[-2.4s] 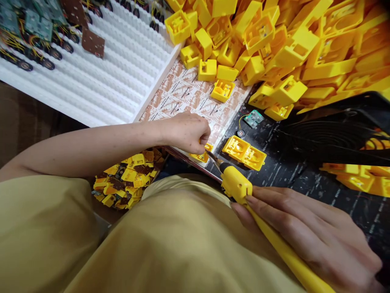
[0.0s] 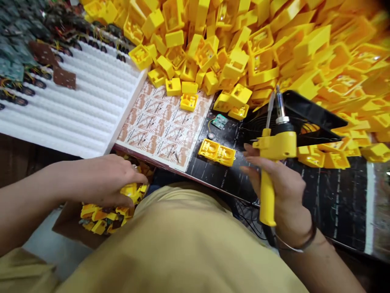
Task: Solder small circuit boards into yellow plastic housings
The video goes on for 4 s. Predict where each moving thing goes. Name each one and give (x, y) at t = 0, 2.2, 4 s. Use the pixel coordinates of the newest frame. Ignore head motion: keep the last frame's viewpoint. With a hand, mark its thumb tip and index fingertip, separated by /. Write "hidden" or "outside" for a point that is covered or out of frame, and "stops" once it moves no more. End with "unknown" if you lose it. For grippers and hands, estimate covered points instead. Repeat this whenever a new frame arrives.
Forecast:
yellow soldering gun: (277, 146) (264, 173) (262, 166)
small green circuit board with wires: (219, 122) hidden (191, 149)
right hand: (237, 168)/(243, 160) (263, 184)/(273, 171) (263, 180)/(278, 160)

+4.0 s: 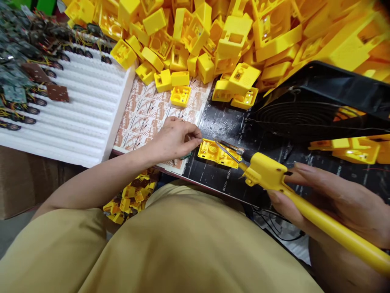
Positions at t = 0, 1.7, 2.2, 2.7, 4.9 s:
yellow soldering gun: (266, 173) (268, 138) (246, 138) hidden (257, 187)
yellow plastic housing: (208, 150) (214, 160) (179, 148) (179, 148) hidden
small green circuit board with wires: (186, 150) hidden (159, 154) (159, 154) hidden
small brown-backed circuit board: (57, 93) (57, 93) (86, 95) (132, 98) hidden
left hand: (200, 141)/(199, 143) (212, 166)/(224, 134) (86, 101)/(85, 93) (144, 89)/(147, 85) (208, 148)/(202, 150)
right hand: (267, 190)/(285, 167) (233, 167)/(238, 155) (217, 161)/(217, 147) unknown

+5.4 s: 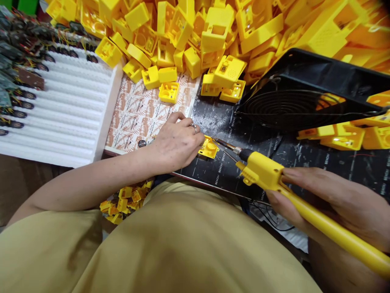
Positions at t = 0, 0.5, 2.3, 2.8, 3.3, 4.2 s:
yellow soldering gun: (249, 174) (254, 170) (266, 160) (265, 149) (264, 137) (240, 135)
yellow plastic housing: (208, 148) (208, 148) (176, 155) hidden hidden hidden
yellow plastic housing: (169, 92) (169, 92) (169, 92) (173, 90) (197, 153) (224, 157)
yellow plastic housing: (168, 75) (168, 75) (168, 75) (174, 74) (192, 127) (200, 155)
yellow plastic housing: (151, 78) (151, 78) (151, 78) (152, 76) (177, 149) hidden
left hand: (200, 142)/(192, 146) (199, 137)/(197, 139) (159, 170)/(166, 161) (183, 98)/(179, 70) (182, 136)/(191, 130) (188, 148)/(215, 148)

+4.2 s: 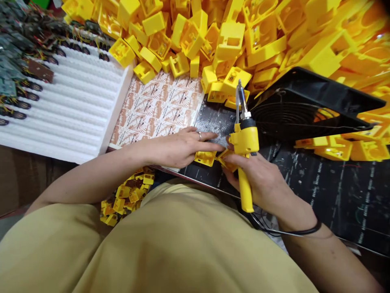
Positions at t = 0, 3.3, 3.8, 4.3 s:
yellow soldering gun: (245, 141) hidden hidden (238, 135)
yellow plastic housing: (205, 157) (217, 161) stops
bunch of green circuit boards: hidden (45, 47) (98, 77) (98, 77)
small green circuit board with wires: hidden hidden (39, 79) (113, 98)
left hand: (194, 150)/(220, 151) (33, 43)/(26, 29) (45, 70)/(47, 76) (133, 107)/(136, 101)

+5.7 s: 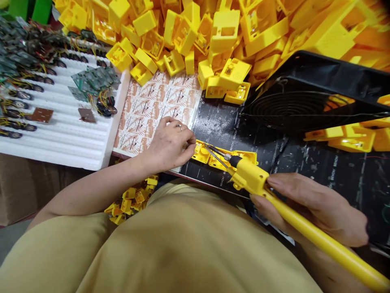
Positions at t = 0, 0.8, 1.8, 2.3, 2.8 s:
yellow soldering gun: hidden (250, 178) (253, 174) (259, 175) (247, 185)

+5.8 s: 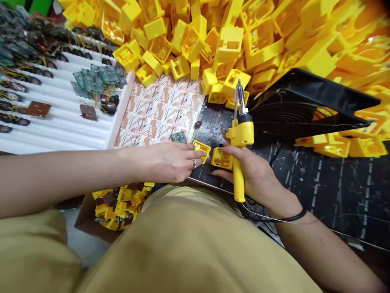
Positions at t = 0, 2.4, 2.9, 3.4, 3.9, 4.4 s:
yellow soldering gun: (241, 134) (274, 176) (269, 181) (261, 190) (264, 189) hidden
small green circuit board with wires: (179, 138) (196, 127) hidden hidden hidden hidden
right hand: (219, 170)/(223, 152) (278, 191)/(288, 172) (277, 199)/(281, 174) (271, 208)/(272, 207) (270, 203)/(277, 204) unknown

